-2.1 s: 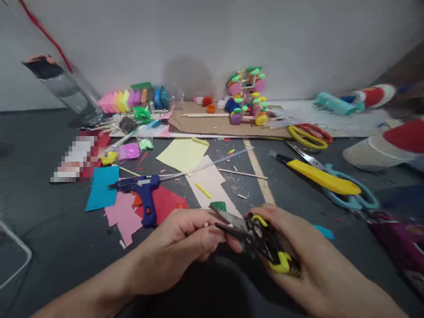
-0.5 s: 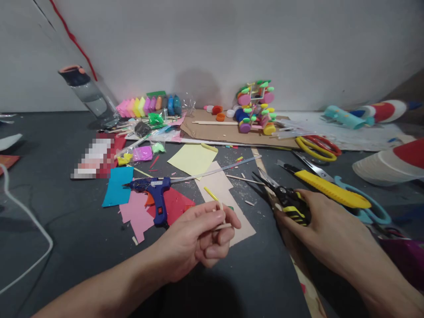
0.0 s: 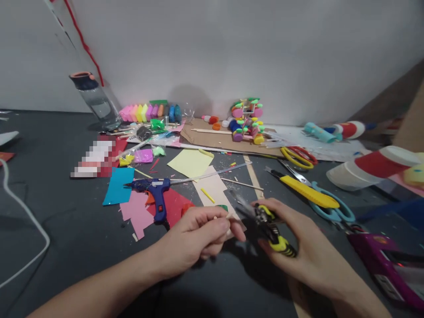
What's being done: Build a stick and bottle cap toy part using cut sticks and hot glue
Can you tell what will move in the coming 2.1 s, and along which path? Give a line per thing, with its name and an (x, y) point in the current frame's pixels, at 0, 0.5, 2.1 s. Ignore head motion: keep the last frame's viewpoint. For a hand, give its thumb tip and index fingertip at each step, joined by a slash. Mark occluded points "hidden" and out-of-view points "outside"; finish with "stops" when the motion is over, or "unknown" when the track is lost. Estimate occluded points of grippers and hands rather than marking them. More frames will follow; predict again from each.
black and yellow snips: (268, 226) (266, 244) (270, 237)
bunch of short wooden sticks: (224, 217) (225, 232) (232, 229)
left hand: (235, 216)/(240, 242) (241, 233)/(250, 264) (239, 228)/(249, 252)
right hand: (264, 231)/(254, 204) (265, 255)/(248, 222) (265, 241)/(258, 221)

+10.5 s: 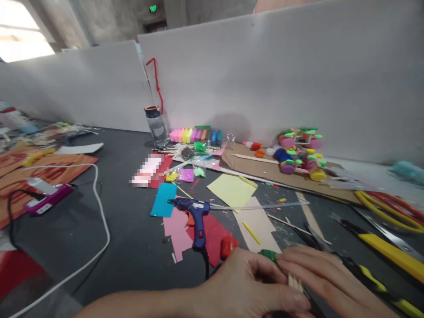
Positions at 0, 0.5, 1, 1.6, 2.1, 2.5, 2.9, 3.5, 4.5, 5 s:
bunch of short wooden sticks: (295, 286) (299, 287) (296, 296) (298, 296) (303, 298) (301, 299) (301, 309) (295, 303) (299, 302) (297, 306)
left hand: (325, 302)/(289, 302) (329, 300)/(294, 306) (321, 300)/(294, 315) (335, 310)/(302, 316) (329, 311)/(299, 315) (318, 308)/outside (317, 307)/outside (314, 301)/outside (320, 311)/outside (318, 311)/outside

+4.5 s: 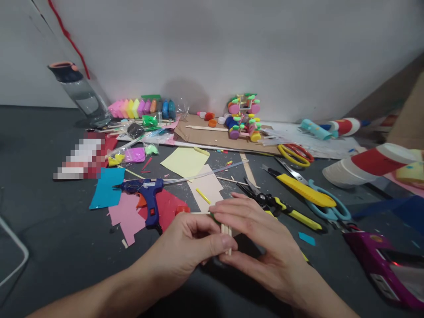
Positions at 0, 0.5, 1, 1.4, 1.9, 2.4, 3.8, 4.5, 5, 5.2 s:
left hand: (239, 239)/(224, 255) (238, 240)/(229, 255) (235, 239)/(229, 256) (242, 235)/(230, 256) (239, 232)/(235, 249) (238, 233)/(232, 251) (233, 231)/(224, 256) (242, 234)/(226, 252) (233, 235)/(233, 248) (236, 241)/(234, 255)
right hand: (218, 252)/(213, 221) (215, 257)/(210, 224) (216, 252)/(211, 223) (221, 247)/(216, 224) (219, 244)/(214, 223) (220, 247)/(217, 223) (219, 249)/(218, 226) (225, 256)/(215, 212) (231, 229)/(231, 238) (228, 224)/(228, 231)

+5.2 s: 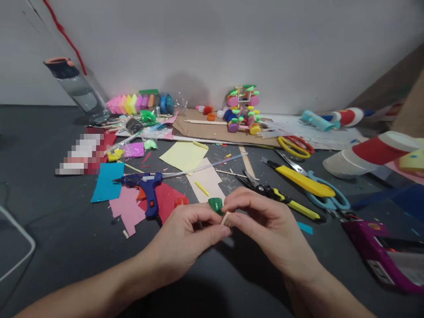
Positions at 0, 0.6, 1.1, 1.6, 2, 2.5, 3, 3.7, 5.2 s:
bunch of short wooden sticks: (226, 218) (228, 206) (225, 203) (211, 212) (211, 211) (212, 210) (213, 210) (207, 198) (227, 212)
stick assembly with red and green caps: (199, 204) (199, 204) (202, 208) (208, 217) (214, 226) (215, 225) (215, 223) (218, 224) (213, 239)
left hand: (233, 227)/(231, 241) (210, 220)/(211, 195) (190, 209)/(192, 209) (204, 217)/(210, 219) (205, 213)/(214, 207) (202, 213)/(215, 202) (216, 217)/(214, 209) (209, 199)/(206, 207) (226, 226)/(218, 211)
right hand: (225, 211)/(224, 218) (230, 206)/(231, 213) (225, 202)/(227, 209) (217, 212)/(215, 219) (213, 214)/(210, 220) (212, 214)/(206, 219) (218, 208)/(214, 214) (231, 248)/(240, 229) (230, 204)/(234, 209)

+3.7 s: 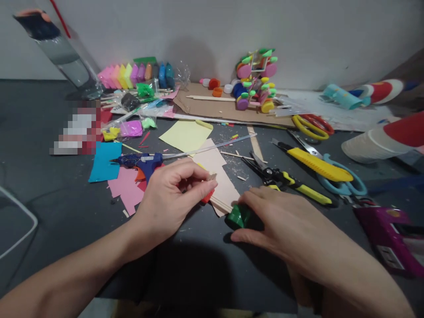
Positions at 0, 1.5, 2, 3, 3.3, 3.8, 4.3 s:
bunch of short wooden sticks: (212, 178) (233, 194) (256, 167) (224, 198) (215, 203) (207, 205) (208, 203)
stick assembly with red and green caps: (222, 207) (217, 222) (193, 209) (210, 206) (206, 204) stops
left hand: (214, 180)/(210, 188) (231, 208)/(223, 193) (230, 229)/(231, 220) (198, 218)/(196, 201) (211, 209)/(211, 202) (204, 206)/(205, 216) (199, 221)/(198, 204)
right hand: (235, 229)/(245, 212) (238, 185)/(242, 191) (260, 164)/(260, 167) (228, 194)/(229, 203) (221, 201)/(221, 211) (205, 205)/(206, 208) (210, 200)/(213, 212)

